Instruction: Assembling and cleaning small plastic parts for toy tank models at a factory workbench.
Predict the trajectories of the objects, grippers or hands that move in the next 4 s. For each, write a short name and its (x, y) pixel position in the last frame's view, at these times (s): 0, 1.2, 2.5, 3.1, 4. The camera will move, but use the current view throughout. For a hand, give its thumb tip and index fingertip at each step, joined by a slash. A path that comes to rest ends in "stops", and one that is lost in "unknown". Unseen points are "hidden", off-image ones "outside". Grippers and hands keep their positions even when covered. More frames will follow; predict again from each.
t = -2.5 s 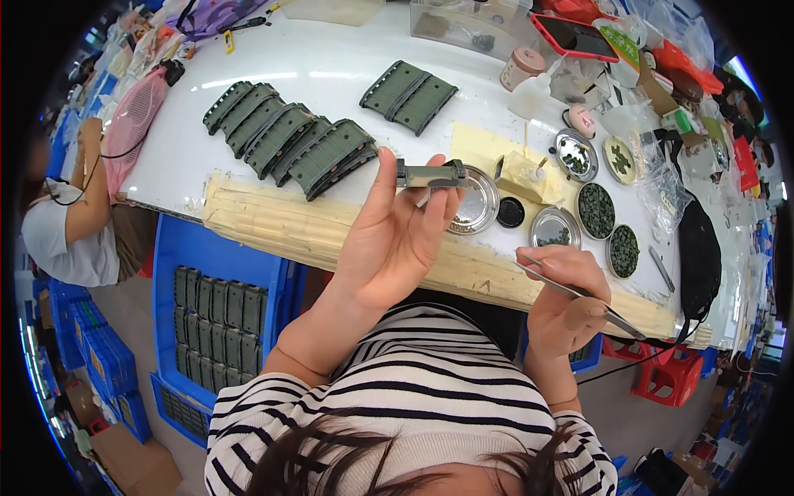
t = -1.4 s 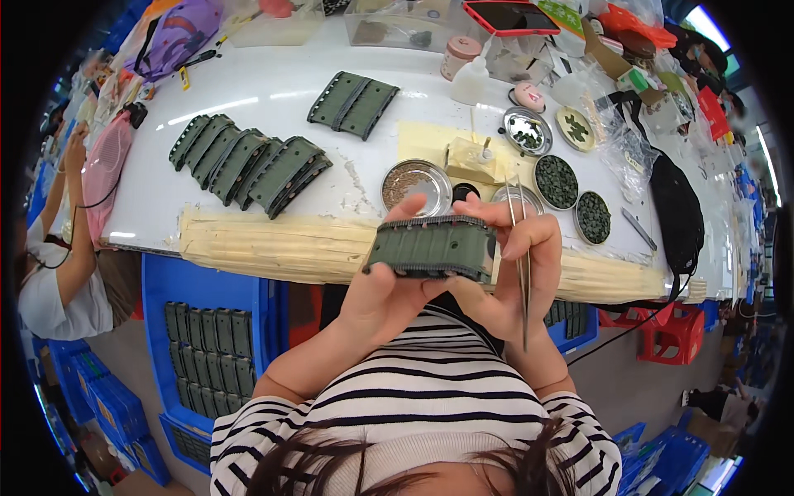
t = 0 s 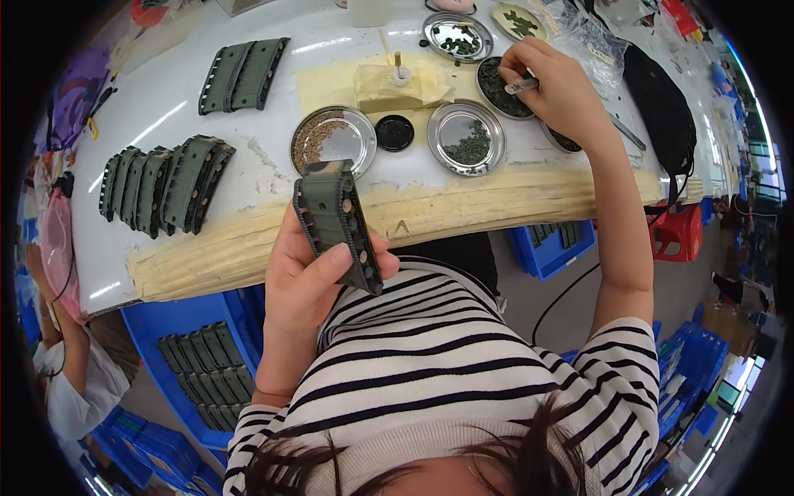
green camouflage toy tank chassis: (337, 227) (342, 204) (351, 200) (357, 204) (362, 212)
metal tweezers: (521, 86) (480, 223) (445, 214) (433, 231) (465, 219)
left hand: (341, 247)/(340, 197) (350, 216)/(371, 204) (358, 217)/(285, 141) (363, 222)/(321, 147) (369, 222)/(331, 143)
right hand: (517, 81)/(515, 67) (385, 214)/(378, 196) (398, 159)/(390, 142) (415, 165)/(393, 149) (408, 164)/(398, 145)

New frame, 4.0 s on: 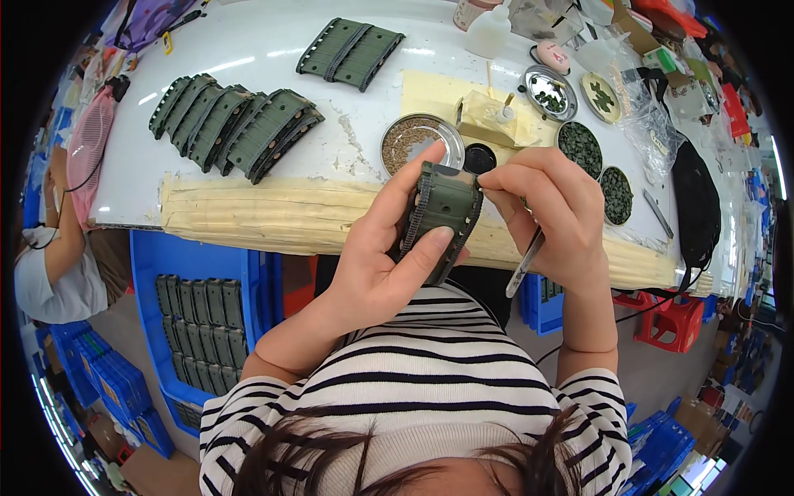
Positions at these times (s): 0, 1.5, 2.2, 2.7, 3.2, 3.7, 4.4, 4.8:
green camouflage toy tank chassis: (440, 221) (419, 211) (421, 215) (430, 215) (420, 200) (420, 197) (436, 219) (438, 217)
metal tweezers: (528, 255) (644, 210) (627, 205) (612, 243) (509, 289) (491, 294) (492, 271) (492, 287)
left hand: (446, 232)/(431, 150) (427, 217)/(418, 150) (430, 218)/(417, 150) (431, 221)/(375, 134) (440, 211)/(448, 212) (429, 209)/(439, 207) (439, 237)/(433, 152) (440, 238)/(430, 148)
right hand: (493, 193)/(495, 174) (628, 193)/(633, 189) (625, 193)/(631, 192) (558, 202)/(566, 190) (467, 219)/(455, 197) (457, 229)/(458, 211) (469, 209)/(463, 181) (464, 221)/(458, 186)

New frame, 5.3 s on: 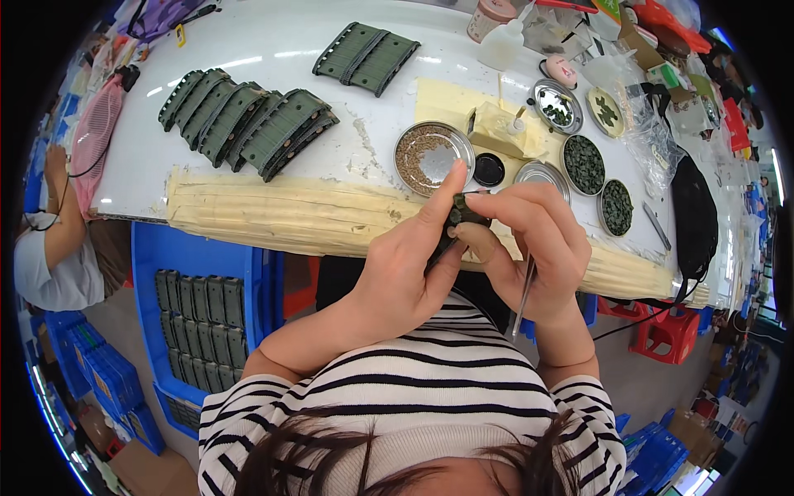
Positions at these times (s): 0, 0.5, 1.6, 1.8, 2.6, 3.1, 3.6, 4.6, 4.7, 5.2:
green camouflage toy tank chassis: (454, 223) (440, 222) (423, 222) (422, 222) (432, 231) (419, 202) (442, 203) (421, 199) (421, 206) (418, 218)
metal tweezers: (525, 290) (609, 220) (569, 146) (580, 158) (579, 204) (570, 163) (576, 213) (547, 160) (540, 157) (582, 225)
glue needle with wooden handle: (520, 113) (520, 113) (523, 115) (534, 112) (509, 159) (537, 116) (508, 168) (527, 119) (526, 118) (523, 112)
left hand: (452, 248)/(452, 162) (443, 236)/(443, 180) (402, 179)/(456, 160) (403, 179)/(458, 159) (422, 186)/(470, 167) (428, 200)/(435, 153) (431, 219)/(454, 161) (424, 187)/(443, 150) (412, 178)/(446, 149) (400, 173)/(450, 162)
right hand: (463, 232)/(477, 202) (560, 158)/(568, 138) (531, 126)/(533, 117) (548, 120)/(553, 114) (513, 152)/(515, 145) (540, 119)/(548, 118) (512, 160)/(511, 153) (531, 119)/(540, 114) (526, 121)/(533, 114) (533, 238)/(548, 182)

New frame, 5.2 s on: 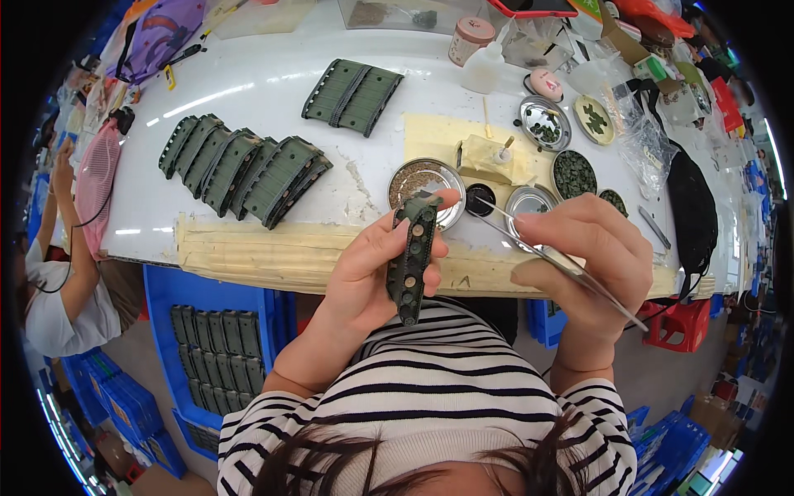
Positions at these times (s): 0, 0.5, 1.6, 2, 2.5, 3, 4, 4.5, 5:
green camouflage toy tank chassis: (413, 257) (416, 263) (415, 261) (407, 237) (411, 234) (346, 235) (235, 163) (238, 171) (238, 171)
green camouflage toy tank chassis: (335, 92) (335, 92) (335, 92) (335, 92) (335, 92) (335, 92) (335, 92) (335, 90) (352, 170)
metal tweezers: (561, 262) (538, 268) (531, 266) (577, 235) (535, 241) (551, 218) (544, 234) (571, 246) (547, 220)
left hand: (392, 219)/(440, 196) (402, 226)/(446, 206) (403, 230)/(442, 204) (412, 248)/(410, 198) (419, 249)/(420, 201) (348, 230)/(353, 164) (256, 152)/(232, 128) (327, 81)/(309, 85) (324, 162)/(332, 137)
right hand: (515, 277)/(527, 223) (488, 280)/(492, 230) (479, 270)/(482, 232) (537, 252)/(537, 210) (489, 256)/(494, 231) (525, 234)/(520, 215) (504, 236)/(508, 220) (537, 250)/(540, 224) (493, 253)/(514, 240)

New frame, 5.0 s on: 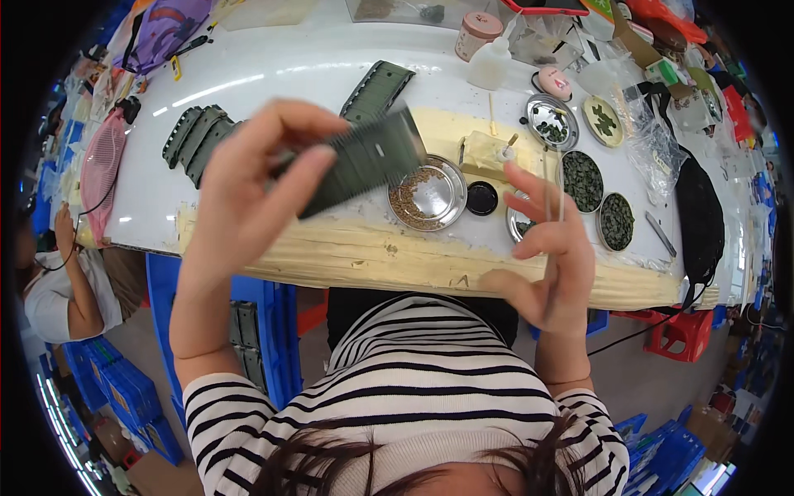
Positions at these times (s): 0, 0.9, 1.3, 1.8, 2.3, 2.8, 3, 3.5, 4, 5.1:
green camouflage toy tank chassis: (354, 161) (397, 221) (420, 231) (429, 234) (444, 225) (448, 235) stops
metal tweezers: (553, 223) (595, 241) (594, 232) (598, 229) (556, 252) (549, 254) (547, 255) (544, 254) (543, 252) (561, 236)
left hand: (325, 152)/(334, 127) (388, 207)/(410, 187) (426, 222)/(413, 170) (444, 237)/(459, 228) (461, 228)/(463, 232) (435, 202)/(465, 232) (437, 203)/(466, 234) (438, 207)/(467, 235) (438, 205)/(466, 234) (442, 212)/(461, 198)
right hand: (496, 254)/(518, 242) (573, 225)/(576, 203) (561, 218)/(564, 213) (562, 217)/(560, 211) (492, 244)/(494, 232) (498, 246)/(487, 227) (491, 249)/(485, 227) (502, 248)/(480, 229) (488, 242)/(480, 226) (550, 221)/(514, 213)

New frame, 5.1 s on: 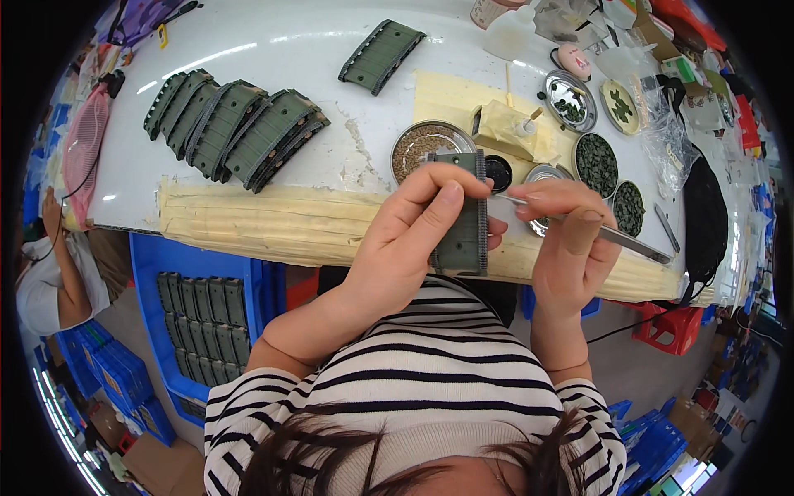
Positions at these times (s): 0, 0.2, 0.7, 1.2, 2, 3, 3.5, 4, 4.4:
green camouflage toy tank chassis: (458, 212) (418, 178) (390, 174) (391, 176) hidden (400, 185) (402, 185) (410, 189) (413, 189)
metal tweezers: (586, 224) (592, 206) (563, 197) (591, 217) (571, 233) (562, 238) (558, 254) (554, 295) (558, 300)
left hand: (454, 188)/(474, 173) (432, 182)/(410, 114) (390, 168)/(388, 121) (388, 167)/(387, 128) unknown
right hand: (575, 207)/(534, 195) (548, 182)/(533, 179) (518, 181)/(514, 178) (547, 191)/(535, 186) (519, 216)/(500, 203) (502, 217)/(493, 204) (497, 233)/(491, 217) (491, 278)/(488, 245) (501, 292)/(494, 245)

